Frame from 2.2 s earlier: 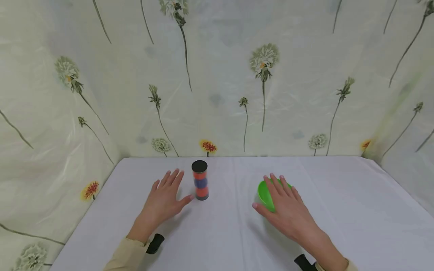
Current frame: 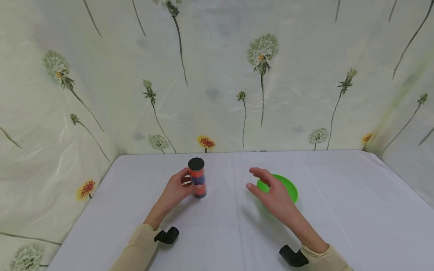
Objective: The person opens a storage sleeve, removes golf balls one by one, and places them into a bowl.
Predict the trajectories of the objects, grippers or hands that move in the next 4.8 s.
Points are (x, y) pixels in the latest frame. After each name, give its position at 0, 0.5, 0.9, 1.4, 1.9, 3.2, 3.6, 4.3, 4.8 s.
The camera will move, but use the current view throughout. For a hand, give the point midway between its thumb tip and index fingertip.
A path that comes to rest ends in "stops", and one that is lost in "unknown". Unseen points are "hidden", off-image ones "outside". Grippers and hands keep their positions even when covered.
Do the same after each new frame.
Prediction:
clear plastic golf ball sleeve: (198, 180) (199, 181) (200, 182) (203, 185) (208, 187) (213, 193) (213, 194) stops
black round cap: (196, 163) (202, 165) (208, 167) (218, 174) (227, 181) (236, 189) (236, 191) stops
orange golf ball: (197, 172) (200, 173) (205, 174) (211, 179) (219, 184) (227, 191) (226, 193) stops
blue golf ball: (198, 181) (198, 182) (199, 182) (202, 186) (206, 188) (212, 193) (212, 194) stops
left hand: (210, 178) (210, 179) (212, 181) (215, 186) (220, 188) (225, 193) (225, 195) stops
right hand: (255, 176) (255, 176) (255, 175) (253, 174) (247, 177) (241, 188) (241, 191) stops

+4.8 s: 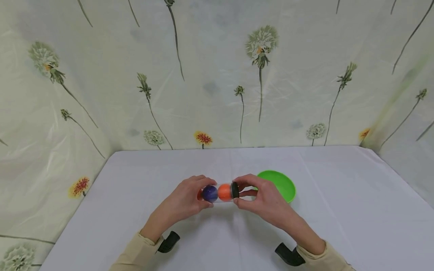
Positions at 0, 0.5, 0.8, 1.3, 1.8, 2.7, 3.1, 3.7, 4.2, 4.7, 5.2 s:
clear plastic golf ball sleeve: (212, 193) (211, 193) (212, 192) (213, 191) (213, 191) (211, 189) (209, 188) (205, 185) (204, 185) stops
black round cap: (235, 190) (235, 189) (235, 188) (237, 187) (237, 187) (242, 183) (242, 184) (237, 190) (232, 192) (228, 191) (223, 185)
orange golf ball: (225, 192) (225, 191) (225, 190) (227, 189) (227, 189) (224, 187) (222, 186) (218, 182) (216, 181) stops
blue golf ball: (210, 193) (210, 193) (210, 192) (211, 191) (211, 191) (209, 190) (207, 189) (203, 186) (202, 185) stops
orange golf ball: (200, 195) (200, 194) (200, 193) (200, 191) (199, 191) (198, 191) (196, 190) (192, 188) (191, 188) stops
left hand: (224, 194) (224, 193) (224, 192) (224, 192) (224, 191) (222, 190) (220, 189) (217, 186) (215, 186) stops
right hand: (241, 190) (240, 189) (241, 188) (242, 187) (242, 187) (248, 182) (248, 183) (243, 189) (237, 189) (232, 189) (227, 184)

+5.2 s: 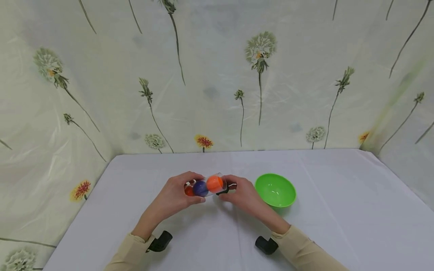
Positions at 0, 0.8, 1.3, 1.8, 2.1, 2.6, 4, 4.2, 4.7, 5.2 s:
black round cap: (223, 187) (219, 183) (218, 184) stops
right hand: (227, 186) (224, 182) (223, 182) (223, 182) (223, 178) (227, 176) (231, 185) stops

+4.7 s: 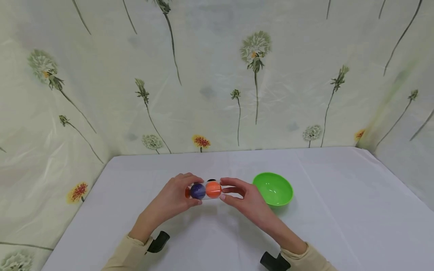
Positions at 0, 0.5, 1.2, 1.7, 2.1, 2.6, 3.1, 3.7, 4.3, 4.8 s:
clear plastic golf ball sleeve: (199, 191) (199, 190) (197, 189) (197, 188) (196, 188) (195, 189) (197, 191) (198, 188) (199, 186) (200, 182)

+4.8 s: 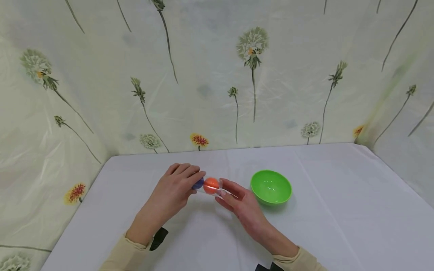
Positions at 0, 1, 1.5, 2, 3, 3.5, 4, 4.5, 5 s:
orange golf ball: (212, 186) (220, 188) (222, 188) (225, 187) (237, 181) (255, 177) (265, 177) (265, 182) (264, 185)
blue golf ball: (198, 183) (204, 185) (206, 186) (207, 186) (205, 186) stops
right hand: (228, 183) (229, 185) (231, 185) (232, 184) (246, 180) (261, 174) (271, 175) (271, 181) (270, 184)

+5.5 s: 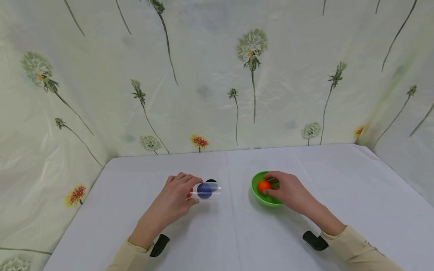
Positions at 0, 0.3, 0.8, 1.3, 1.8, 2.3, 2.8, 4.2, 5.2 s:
blue golf ball: (204, 190) (205, 190) (205, 191) (205, 189) (204, 188) (207, 188) (217, 190) (222, 188) (235, 182)
orange golf ball: (190, 193) (191, 193) (191, 193) (190, 191) (189, 191) (192, 188) (201, 189) stops
right hand: (270, 184) (271, 180) (261, 176) (243, 179) (229, 184) (227, 184) (227, 185) (231, 183) (244, 179)

